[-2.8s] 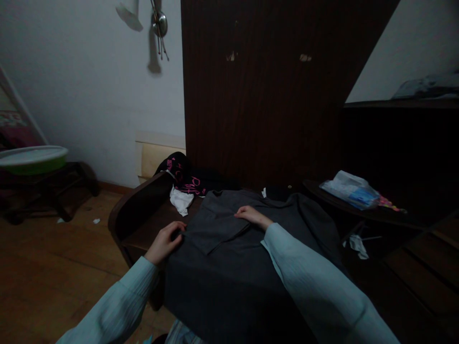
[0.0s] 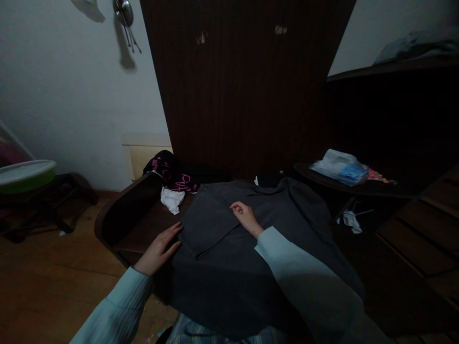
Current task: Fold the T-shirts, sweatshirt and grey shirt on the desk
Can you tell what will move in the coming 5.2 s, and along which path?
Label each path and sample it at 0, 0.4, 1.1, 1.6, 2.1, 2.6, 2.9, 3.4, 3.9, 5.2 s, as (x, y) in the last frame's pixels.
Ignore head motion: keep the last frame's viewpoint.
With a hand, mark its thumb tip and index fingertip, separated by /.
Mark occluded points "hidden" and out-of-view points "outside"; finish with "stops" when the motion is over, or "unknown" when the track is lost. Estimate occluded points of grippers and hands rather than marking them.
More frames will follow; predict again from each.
grey shirt: (244, 248) (244, 249) (243, 249) (245, 248) (246, 248) (246, 246) (247, 245) (251, 237) (243, 244) (239, 247)
left hand: (177, 243)/(183, 230) (173, 234)/(175, 232) (204, 201)/(202, 203) (215, 200)/(219, 198) (202, 192)/(198, 188) (205, 193)/(204, 188) (204, 192)/(206, 186) (180, 178)/(181, 170) (212, 196)/(214, 189) (226, 204)/(230, 200)
right hand: (234, 210)/(230, 210) (232, 212)/(229, 211) (231, 214)/(228, 213) (230, 216)/(227, 213) (230, 216)/(227, 214) (237, 204)/(236, 198) (285, 188)/(283, 178) (298, 152)/(300, 150) (272, 175)/(276, 168) (267, 234)/(263, 215)

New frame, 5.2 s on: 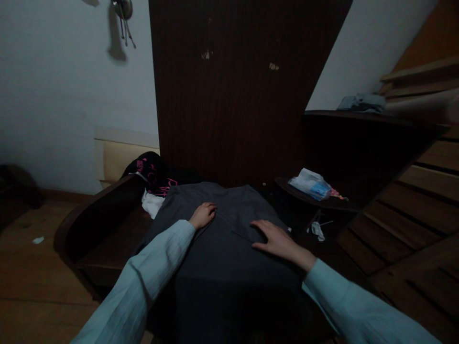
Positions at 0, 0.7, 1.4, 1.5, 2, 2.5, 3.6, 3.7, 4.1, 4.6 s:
left hand: (214, 212)/(218, 209) (213, 212)/(218, 209) (221, 210)/(221, 208) (223, 206)/(220, 213) (225, 209)/(225, 213) (226, 212)/(229, 204) (223, 215)/(229, 213) stops
right hand: (255, 243)/(250, 224) (239, 214)/(238, 213) (272, 235)/(271, 233) (278, 237)/(276, 232) (282, 221)/(278, 220) (248, 190)/(244, 191) (255, 249)/(254, 245) (256, 246)/(254, 245) (261, 253)/(259, 254) (233, 241)/(228, 228)

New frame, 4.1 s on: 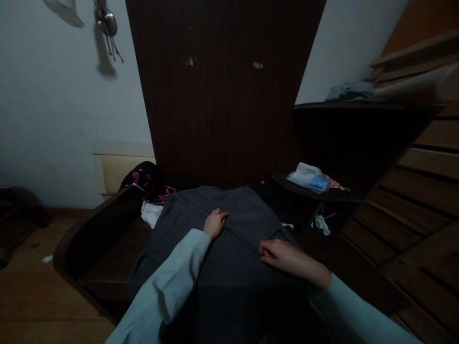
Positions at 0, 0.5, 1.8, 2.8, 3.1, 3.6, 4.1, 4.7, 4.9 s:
left hand: (223, 218)/(229, 214) (223, 218)/(228, 215) (159, 232)/(158, 229) (213, 260)/(214, 240) (193, 275)/(195, 255) (180, 311)/(181, 312) (217, 323)/(223, 299) (223, 254)/(217, 255) (216, 217)/(217, 218)
right hand: (262, 254)/(260, 255) (233, 244)/(228, 231) unknown

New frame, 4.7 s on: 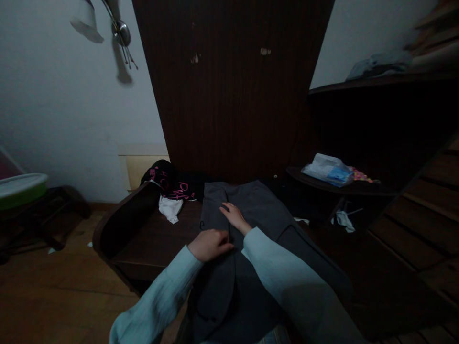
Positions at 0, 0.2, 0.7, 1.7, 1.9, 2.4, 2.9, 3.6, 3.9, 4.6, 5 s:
left hand: (232, 246)/(227, 246) (226, 211)/(227, 212) (232, 213)/(232, 206) (236, 220)/(243, 220) (231, 211)/(236, 214) (234, 212)/(240, 212) (230, 211)/(238, 207) (234, 213)/(235, 203) (235, 212)/(237, 200) (236, 208)/(236, 194) (235, 207)/(237, 195)
right hand: (220, 208)/(220, 204) (224, 205)/(221, 203) (238, 196)/(233, 196) (251, 222)/(243, 219) (242, 227)/(234, 225) (272, 262)/(275, 255) (298, 314)/(280, 288) (238, 341)/(231, 335) (270, 336)/(255, 329) unknown

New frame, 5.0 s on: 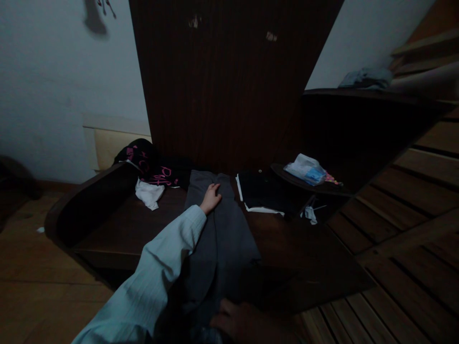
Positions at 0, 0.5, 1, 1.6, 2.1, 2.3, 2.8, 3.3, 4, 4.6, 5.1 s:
grey shirt: (219, 244) (218, 244) (219, 245) (220, 248) (217, 245) (215, 249) (214, 249) stops
left hand: (220, 196)/(222, 185) (216, 191)/(218, 185) (223, 198)/(223, 188) (229, 202)/(228, 193) (232, 211)/(230, 202) (230, 211)/(229, 203) (230, 212)/(228, 204) (219, 202)/(221, 203) (199, 192)/(201, 184) (195, 190)/(197, 181) (193, 191)/(197, 182)
right hand: (223, 338)/(215, 332) (246, 236)/(248, 235) (232, 232)/(230, 215) (228, 237)/(230, 219) (222, 189)/(222, 181) (222, 186)/(222, 183) (219, 189)/(214, 184) (213, 188)/(209, 186) (225, 188)/(222, 182) (226, 187)/(223, 181) (217, 187)/(215, 181)

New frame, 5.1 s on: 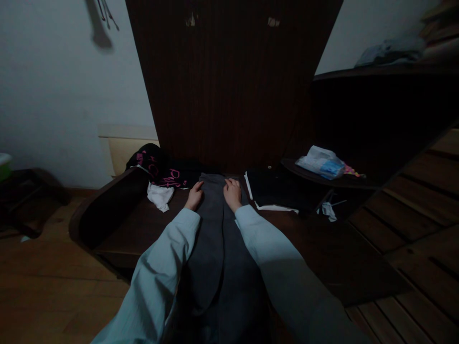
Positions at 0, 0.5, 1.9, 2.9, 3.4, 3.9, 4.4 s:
grey shirt: (222, 248) (222, 248) (223, 245) (232, 226) (231, 229) stops
left hand: (201, 192)/(204, 182) (203, 194)/(207, 185) (205, 188)/(200, 184) (223, 173)/(216, 154) (213, 211)/(206, 214) (203, 259)/(208, 247) (195, 282)/(204, 273)
right hand: (225, 186)/(223, 180) (216, 192)/(220, 184) unknown

